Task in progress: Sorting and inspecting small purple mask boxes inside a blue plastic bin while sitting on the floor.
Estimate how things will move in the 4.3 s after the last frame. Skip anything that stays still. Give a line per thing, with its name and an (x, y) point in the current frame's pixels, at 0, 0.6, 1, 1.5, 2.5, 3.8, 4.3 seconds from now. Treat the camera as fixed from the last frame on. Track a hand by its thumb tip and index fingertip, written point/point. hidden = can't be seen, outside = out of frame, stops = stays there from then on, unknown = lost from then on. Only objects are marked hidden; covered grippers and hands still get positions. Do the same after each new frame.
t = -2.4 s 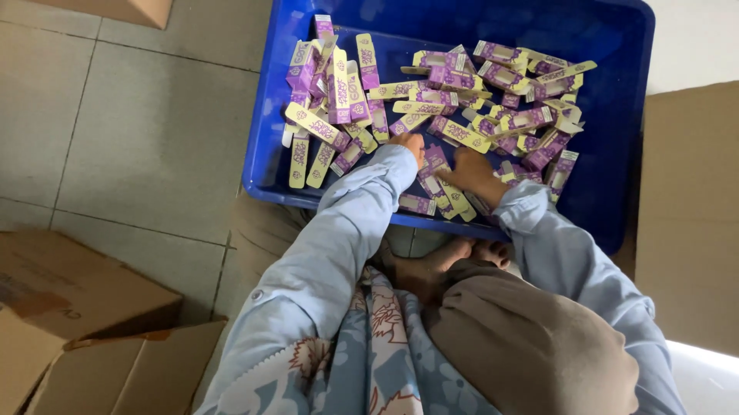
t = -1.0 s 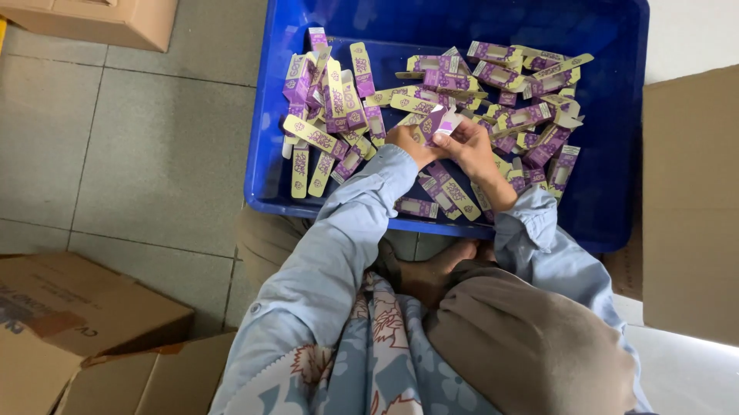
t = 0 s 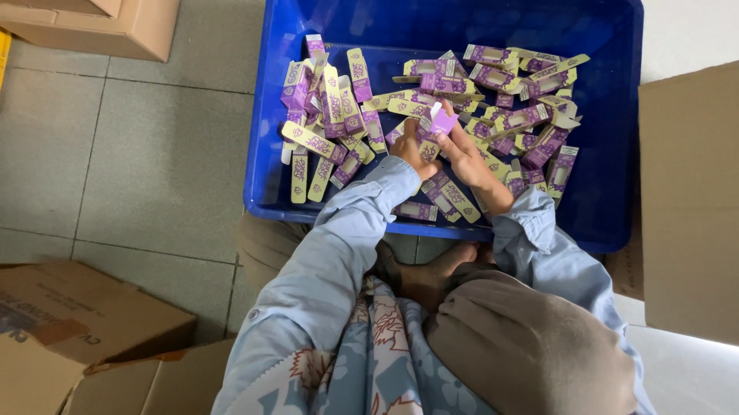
purple and yellow mask box: (433, 129) (435, 121) (440, 127) (441, 133) (441, 147) stops
left hand: (438, 162)/(421, 130) (442, 149)/(431, 156) (450, 157)/(424, 111) (449, 155)/(439, 137) (455, 153)/(435, 106) (448, 162)/(442, 124) (447, 160)/(442, 139)
right hand: (439, 133)/(444, 100) (445, 125)/(456, 96) (449, 119)/(459, 108) (430, 139)/(440, 117) (436, 135)/(446, 117) (444, 142)/(452, 133) (462, 141)/(459, 125)

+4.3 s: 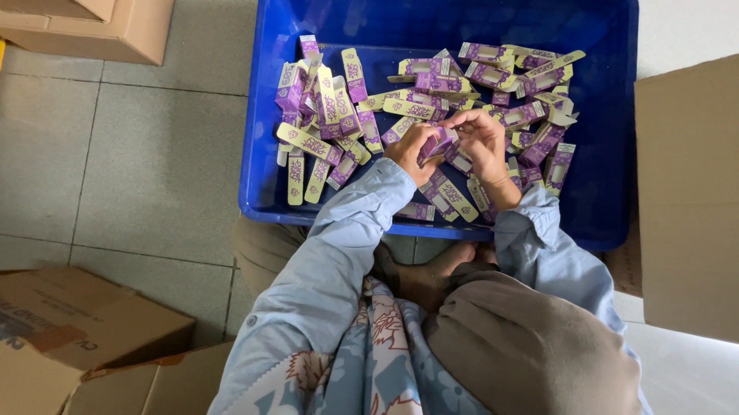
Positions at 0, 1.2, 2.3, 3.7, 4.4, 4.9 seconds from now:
purple and yellow mask box: (439, 144) (437, 136) (435, 138) (406, 119) (306, 93) (306, 93)
left hand: (444, 158)/(439, 137) (446, 145)/(438, 135) (428, 135)/(437, 123) (420, 120)/(408, 102) (411, 125)/(377, 120) (434, 132)/(396, 109)
right hand: (458, 139)/(455, 123) (452, 137)/(444, 120) (435, 147)/(436, 132) (455, 136)/(451, 118) (470, 138)/(469, 137) (465, 145)/(469, 134)

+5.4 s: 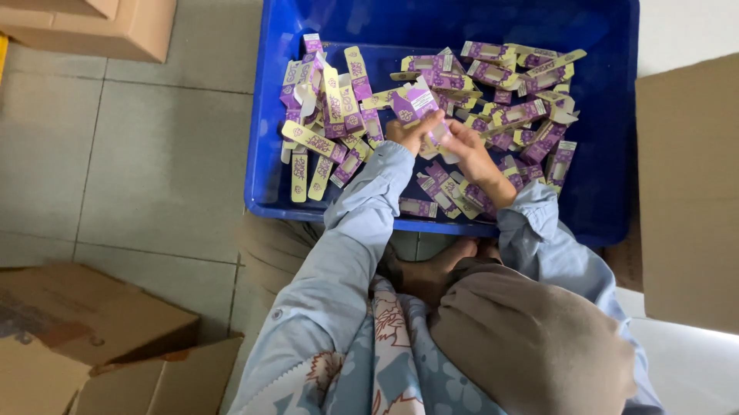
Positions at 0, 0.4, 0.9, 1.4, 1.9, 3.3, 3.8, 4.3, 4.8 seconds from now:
purple and yellow mask box: (419, 112) (429, 109) (422, 111) (439, 121) (438, 122) (443, 137) stops
left hand: (447, 114)/(432, 122) (448, 121)/(412, 99) (443, 127)/(415, 99) (454, 144)/(430, 105) (449, 140)/(431, 101) (453, 149)/(444, 134) (452, 144)/(445, 132) stops
right hand: (437, 134)/(432, 128) (437, 131)/(440, 141) (425, 149)/(429, 122) (458, 119)/(473, 105) (445, 128)/(451, 120) (454, 135)/(460, 126) (445, 143)/(449, 128) (444, 149)/(448, 130) (452, 144)/(447, 136)

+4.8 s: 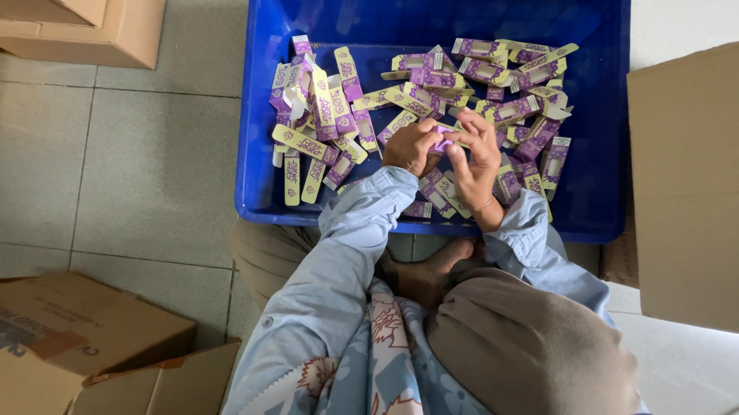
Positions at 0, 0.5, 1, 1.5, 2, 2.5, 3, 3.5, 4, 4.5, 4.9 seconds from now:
purple and yellow mask box: (441, 141) (445, 142) (404, 130) (310, 94) (305, 105) stops
purple and yellow mask box: hidden hidden (446, 188) (446, 188) (446, 188) (444, 193) (441, 124) (435, 120) (436, 119) (443, 121) (446, 122)
left hand: (444, 142)/(442, 134) (445, 146)/(443, 141) (399, 108)/(386, 98) (319, 92)/(333, 111) (424, 144)/(415, 117) (419, 137)/(419, 119) (447, 155)/(417, 109) (431, 146)/(425, 146) (441, 148)/(421, 115) (439, 146)/(430, 118) (441, 145)/(426, 97)
right hand: (449, 144)/(444, 136) (446, 139)/(459, 129) (449, 133)/(454, 121) (459, 210)/(471, 192) (481, 144)/(506, 106) (430, 198)/(439, 169) (443, 125)/(442, 120) (430, 133)/(427, 128) (429, 131)/(434, 128) (429, 127)/(444, 113) (437, 120)/(461, 98)

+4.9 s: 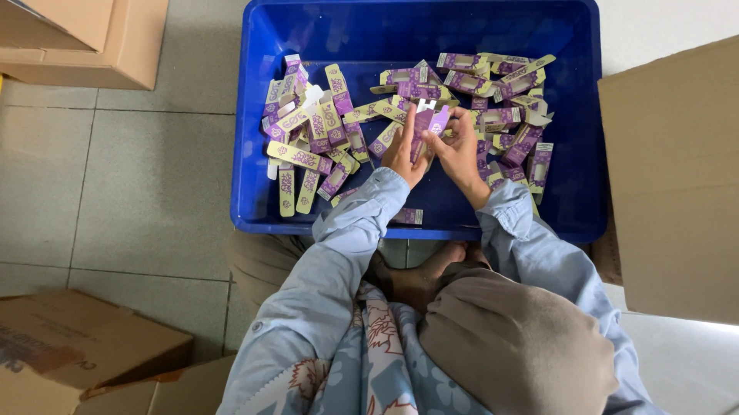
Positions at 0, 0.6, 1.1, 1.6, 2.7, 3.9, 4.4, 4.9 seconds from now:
purple and yellow mask box: (430, 129) (428, 147) (428, 151) (420, 149) (427, 150) (423, 148) (417, 146) (415, 148)
left hand: (430, 152)/(413, 106) (431, 164)/(420, 112) (424, 167)/(414, 124) (429, 176)/(410, 134) (438, 166)/(424, 126) (430, 160)/(423, 146) stops
right hand: (424, 128)/(446, 107) (413, 145)/(422, 118) (411, 149)/(423, 127) (414, 154)/(421, 128) (425, 144)/(430, 135) (428, 154)/(433, 159) (424, 153)/(435, 140) (424, 154)/(423, 140)

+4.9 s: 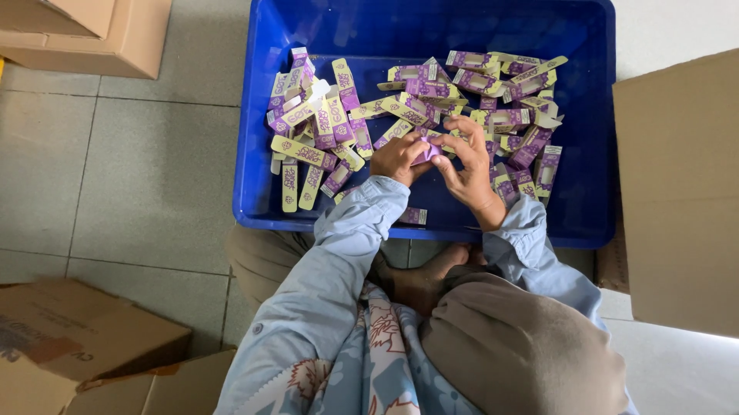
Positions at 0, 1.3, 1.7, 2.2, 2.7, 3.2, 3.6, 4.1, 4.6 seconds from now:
purple and yellow mask box: (425, 148) (282, 109) (310, 114) stops
bunch of flat purple mask boxes: hidden hidden (497, 188) (497, 188) (496, 188) (490, 189) (489, 191) (443, 143) (432, 151)
left hand: (439, 157)/(430, 144) (273, 103)/(261, 125) (390, 171)/(384, 150) (399, 171)/(395, 154) (403, 174)/(401, 159) (403, 175)/(401, 159) (404, 175)/(401, 159) (419, 139)/(409, 125) (426, 142)/(418, 148)
right hand: (432, 153)/(432, 139) (494, 151)/(512, 148) (475, 124)/(494, 100) (446, 182)/(444, 165) (502, 172)/(506, 161) (486, 203)/(495, 165) (492, 214)/(493, 177) (454, 129)/(458, 117) (464, 124)/(472, 107)

